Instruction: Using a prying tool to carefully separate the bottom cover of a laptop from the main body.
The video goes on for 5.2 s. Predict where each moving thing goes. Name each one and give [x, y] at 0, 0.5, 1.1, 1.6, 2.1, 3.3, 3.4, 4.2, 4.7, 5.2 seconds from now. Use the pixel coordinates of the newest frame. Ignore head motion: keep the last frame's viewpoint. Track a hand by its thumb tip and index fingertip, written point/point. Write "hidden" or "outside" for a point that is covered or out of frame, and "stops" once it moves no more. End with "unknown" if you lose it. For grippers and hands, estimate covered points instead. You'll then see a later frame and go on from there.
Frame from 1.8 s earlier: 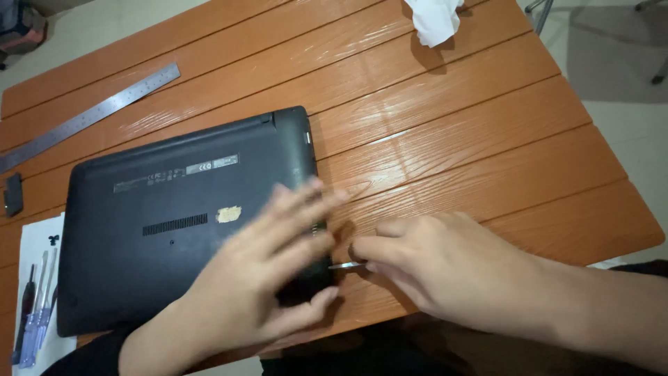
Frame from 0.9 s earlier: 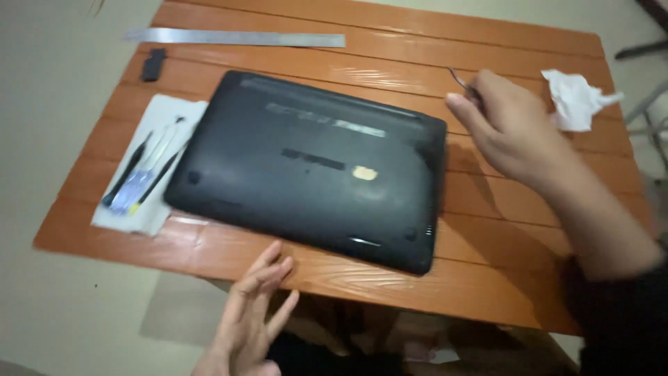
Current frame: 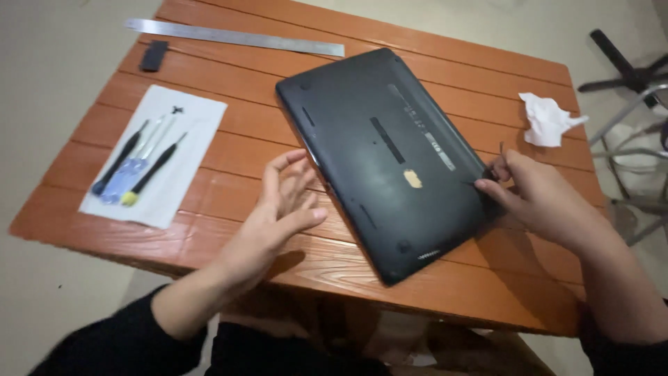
black laptop: [390, 162] [385, 146] [379, 148] stops
metal tweezers used for prying: [502, 155] [474, 227] [437, 320] [399, 302] [403, 303] [401, 298] [401, 298] [391, 310] [405, 305] [402, 305]
left hand: [324, 211]/[305, 156] [380, 322]/[436, 228] [357, 288]/[418, 218] [352, 284]/[409, 225] [358, 300]/[416, 203] [364, 304]/[413, 207] [363, 304]/[413, 207] [368, 300]/[410, 210] stops
right hand: [481, 184]/[509, 185] [477, 342]/[467, 316] outside/[442, 323] [420, 322]/[407, 300] [438, 320]/[412, 290] [440, 319]/[412, 291] [440, 318]/[413, 292] [420, 334]/[397, 320] [441, 333]/[414, 310] [438, 335]/[409, 310]

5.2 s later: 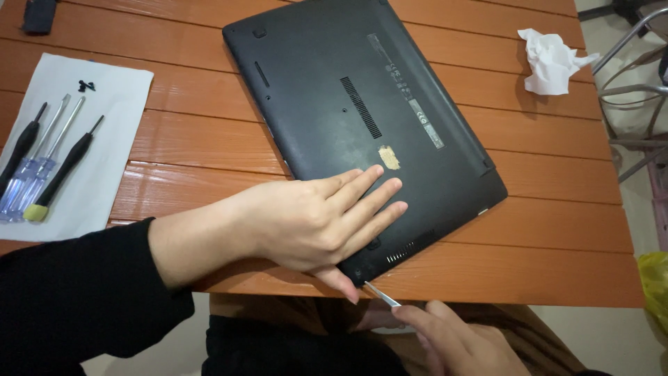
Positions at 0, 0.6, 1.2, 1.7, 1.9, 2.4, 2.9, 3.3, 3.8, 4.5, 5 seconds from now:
metal tweezers used for prying: [391, 303] [372, 289] [372, 279] [364, 286] [362, 286] [362, 287] [362, 286] [358, 290] [364, 283] stops
clear-handled flathead screwdriver: [34, 158] [34, 158] [34, 158] [34, 158] [34, 158] [34, 158] [28, 155] [3, 173] [215, 283] [306, 344] [304, 344]
left hand: [355, 307]/[400, 204] [355, 332]/[381, 217] outside outside outside [6, 216]/outside [1, 217]/outside outside outside/[184, 318] outside/[271, 373] outside/[274, 375]
right hand: [430, 332]/[399, 309] [377, 332]/[383, 275] [420, 316]/[378, 277] [443, 312]/[370, 278] [432, 309]/[370, 278] [440, 313]/[370, 278] [433, 309]/[369, 280] [419, 320]/[364, 284] [429, 314]/[376, 276] stops

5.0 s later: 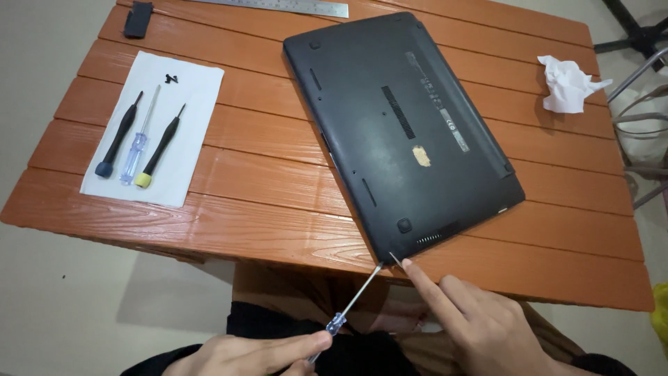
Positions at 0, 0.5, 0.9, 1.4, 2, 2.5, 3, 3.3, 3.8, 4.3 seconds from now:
metal tweezers used for prying: [399, 263] [399, 262] [399, 264] [399, 264] [398, 262] [413, 270] [426, 265] [431, 267] [419, 262] [425, 263]
clear-handled flathead screwdriver: [343, 314] [343, 315] [339, 317] [342, 319] [353, 293] [362, 290] [361, 284] [361, 285] [378, 280] [376, 279]
left hand: outside/[320, 336] outside/[319, 335] outside/[317, 338] outside/[338, 362] [325, 327]/[352, 315] [335, 321]/[360, 307] [345, 316]/[356, 300] [348, 314]/[355, 304] [363, 319]/[379, 297] [368, 311]/[378, 296]
right hand: [457, 300]/[410, 260] [429, 305]/[411, 261] [445, 295]/[411, 262] [442, 295]/[409, 264] [441, 296]/[409, 265] [434, 291]/[416, 266] [449, 292]/[439, 268] [449, 288]/[442, 264] [442, 290]/[432, 262] [443, 287]/[435, 264]

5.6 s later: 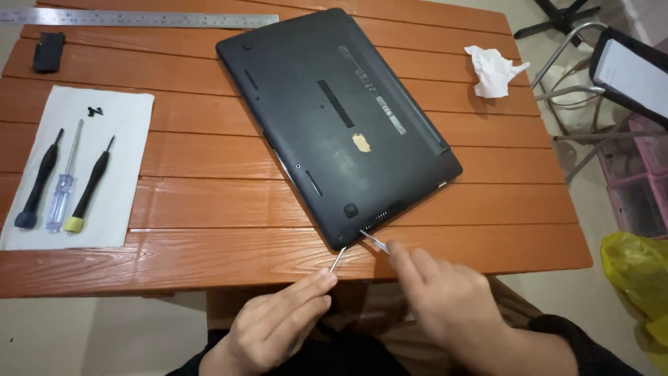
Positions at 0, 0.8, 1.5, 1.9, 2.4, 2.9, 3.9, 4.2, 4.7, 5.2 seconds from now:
black laptop: [339, 123] [339, 123] [339, 123] [319, 135] [284, 146] [290, 149] [308, 142] stops
metal tweezers used for prying: [382, 247] [384, 249] [376, 253] [356, 269] [320, 285] [304, 295] [298, 295] [293, 297] [312, 288] [304, 293]
clear-handled flathead screwdriver: [326, 279] [323, 279] [331, 283] [317, 294] [252, 327] [242, 331] [247, 332] [257, 328] [252, 326] [255, 323]
left hand: [323, 312]/[329, 296] [312, 317]/[327, 297] [328, 320]/[339, 304] [296, 351]/[325, 318] outside/[267, 346] outside/[248, 355] [248, 370]/[251, 362] outside/[264, 352] outside/[264, 349] outside/[267, 346]
right hand: [418, 279]/[399, 242] [384, 253]/[367, 226] [376, 255]/[358, 228] [352, 273]/[339, 241] [323, 290]/[302, 257] [311, 299]/[288, 265] [305, 293]/[284, 264] [285, 310]/[281, 265] [324, 316]/[295, 275] [323, 340]/[299, 324]

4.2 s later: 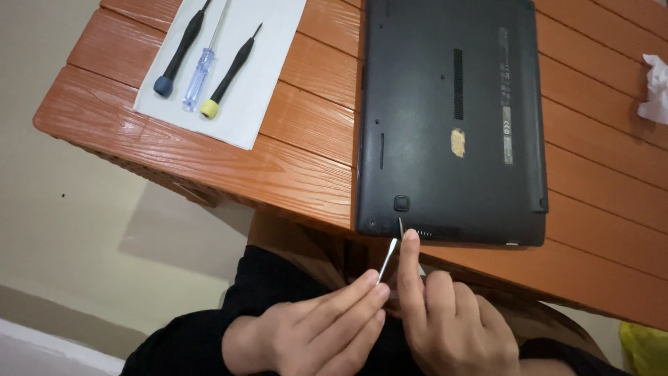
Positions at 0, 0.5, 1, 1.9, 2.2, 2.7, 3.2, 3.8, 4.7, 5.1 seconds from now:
metal tweezers used for prying: [421, 269] [420, 262] [422, 267] [429, 286] [427, 282] [433, 284] [411, 282] [402, 275] [410, 271] [412, 272]
clear-handled flathead screwdriver: [375, 286] [380, 284] [386, 283] [399, 333] [552, 361] [451, 327] [442, 313] [436, 311] [475, 297] [482, 290]
left hand: [368, 334]/[377, 312] [373, 336]/[385, 311] [373, 340]/[390, 310] outside [452, 371]/[480, 363] [445, 330]/[454, 311] [422, 318]/[428, 315] [410, 315]/[411, 319] [416, 316]/[419, 315] [421, 316]/[421, 312]
right hand: [412, 279]/[411, 231] [421, 293]/[408, 244] [423, 318]/[418, 298] outside outside/[544, 372] [449, 369]/[458, 350] [462, 360]/[445, 344] [448, 346]/[432, 334] [458, 340]/[460, 297] [477, 323]/[463, 286]

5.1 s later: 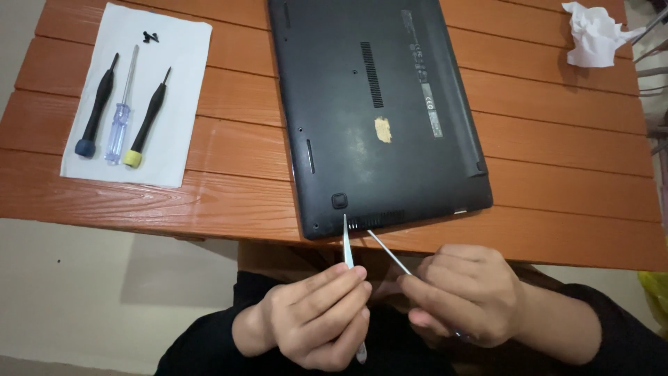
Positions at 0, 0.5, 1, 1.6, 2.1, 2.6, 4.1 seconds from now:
metal tweezers used for prying: [352, 280] [344, 282] [338, 282] [332, 284] [330, 284] [330, 283] [323, 269]
clear-handled flathead screwdriver: [419, 284] [398, 310] [408, 305] [409, 300] [394, 298] [390, 301] [421, 290]
left hand: [362, 323]/[362, 319] [361, 305]/[360, 302] [352, 303]/[354, 301] [343, 302]/[344, 303] [342, 304]/[344, 303] [340, 305]/[343, 302] [328, 334]/[326, 317]
right hand: [413, 319]/[404, 283] [413, 343]/[385, 307] [396, 336]/[402, 309] [396, 327]/[404, 302] [387, 328]/[388, 298] [388, 332]/[386, 303] [405, 313]/[408, 286]

